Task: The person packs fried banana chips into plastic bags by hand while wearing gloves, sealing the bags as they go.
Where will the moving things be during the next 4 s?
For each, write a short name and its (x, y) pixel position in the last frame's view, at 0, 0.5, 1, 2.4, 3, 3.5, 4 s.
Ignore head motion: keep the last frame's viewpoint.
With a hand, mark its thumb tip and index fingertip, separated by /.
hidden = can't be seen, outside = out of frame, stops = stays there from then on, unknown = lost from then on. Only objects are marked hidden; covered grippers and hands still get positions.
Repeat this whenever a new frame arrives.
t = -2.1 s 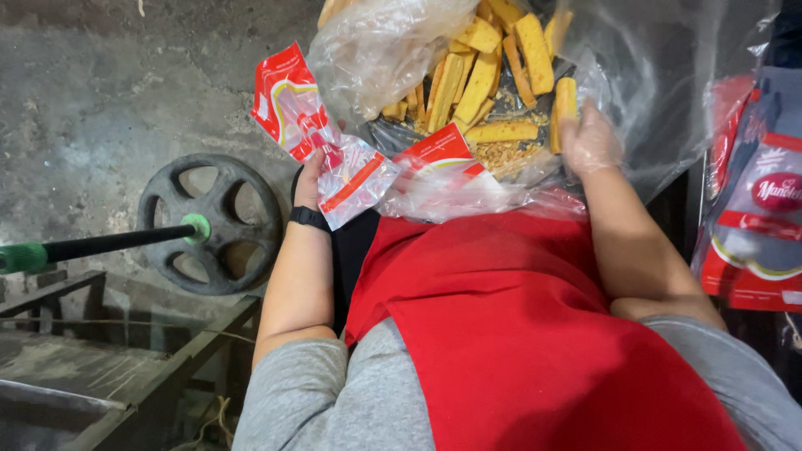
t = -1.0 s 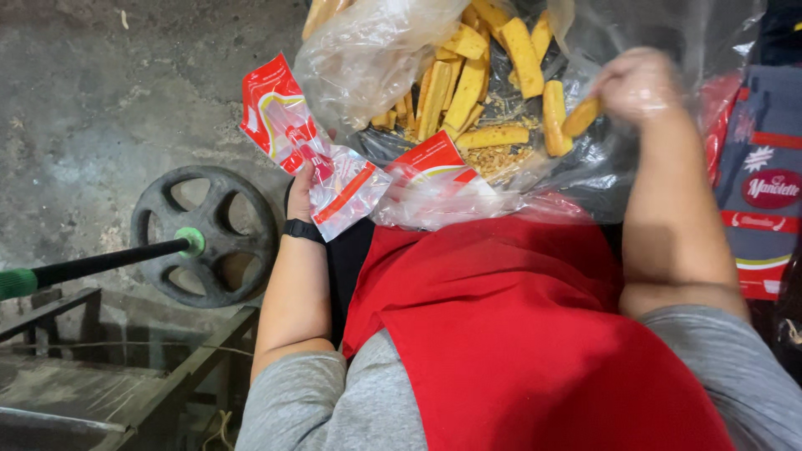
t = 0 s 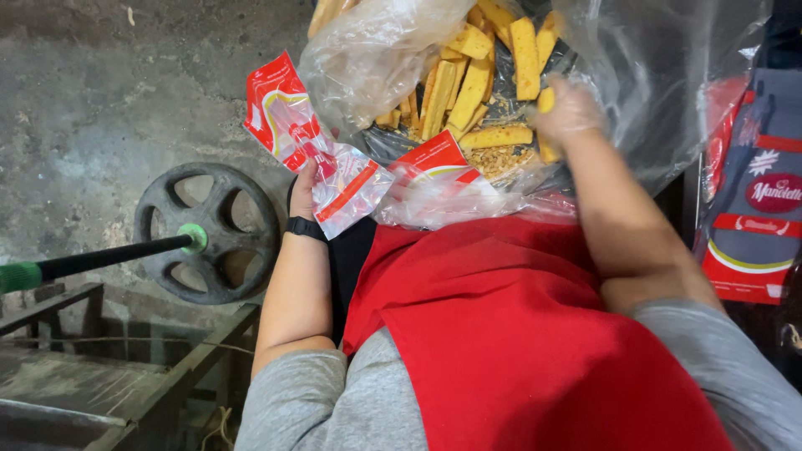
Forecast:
red and clear printed plastic pouch: (313, 148) (316, 151) (351, 107) (345, 97) (329, 142) (395, 137) (354, 123)
bunch of yellow banana chip sticks: (548, 125) (552, 99) (519, 99) (432, 162) (410, 190) (364, 122) (320, 96)
left hand: (310, 159)/(328, 139) (311, 161)/(328, 141) (392, 119)/(408, 106) (463, 180)/(458, 144) (371, 196)/(384, 143) (429, 205)/(438, 174) (341, 124)/(344, 95)
right hand: (533, 110)/(552, 77) (546, 115)/(556, 76) (533, 73)/(550, 34) (457, 217)/(476, 144) (460, 245)/(453, 175) (445, 222)/(446, 170) (410, 208)/(404, 167)

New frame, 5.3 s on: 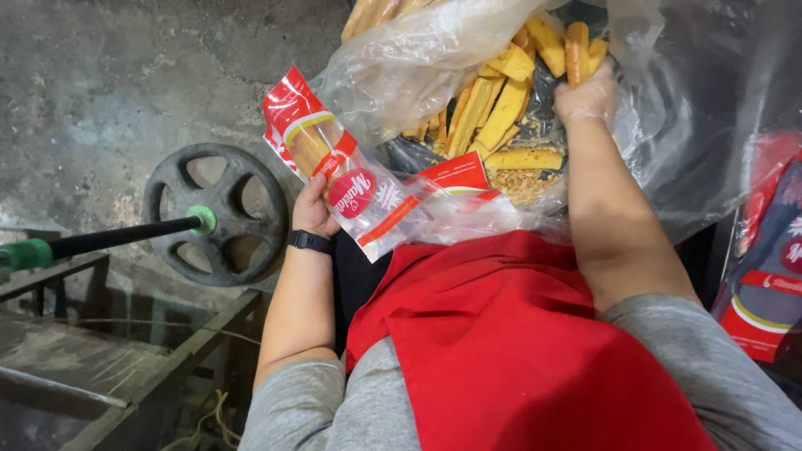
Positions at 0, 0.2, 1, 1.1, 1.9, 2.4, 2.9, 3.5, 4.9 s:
red and clear printed plastic pouch: (341, 172) (342, 171) (315, 156) (315, 140) (435, 170) (499, 197) (507, 219) (504, 238) (484, 280)
bunch of yellow banana chip sticks: (316, 148) (317, 146) (280, 149) (274, 142) (388, 158) hidden hidden hidden hidden
small bunch of yellow banana chip sticks: (581, 58) (606, 82) (549, 107) (545, 116) (556, 202) hidden hidden hidden hidden
left hand: (322, 174)/(336, 154) (321, 174)/(334, 152) (297, 162)/(318, 139) (289, 149)/(315, 124) (408, 198)/(417, 154) (479, 260)/(476, 222) (471, 249)/(477, 214) (483, 267)/(485, 220) (461, 273)/(455, 250)
right hand: (562, 89)/(597, 65) (579, 100)/(597, 94) (564, 149)/(562, 102) (552, 156)/(562, 103) (606, 265)/(593, 221) (636, 230)/(610, 196) (694, 423)/(623, 332) (624, 300)/(565, 246) (538, 301)/(540, 278)

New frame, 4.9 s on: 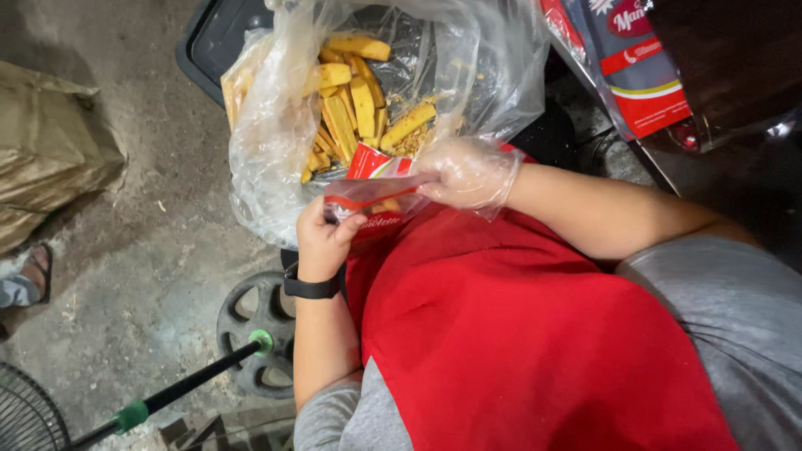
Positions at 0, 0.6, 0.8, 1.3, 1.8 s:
right hand: (419, 190)/(409, 173) (433, 200)/(425, 191) (425, 195)/(410, 188) (415, 201)/(402, 191) (404, 204)/(393, 195)

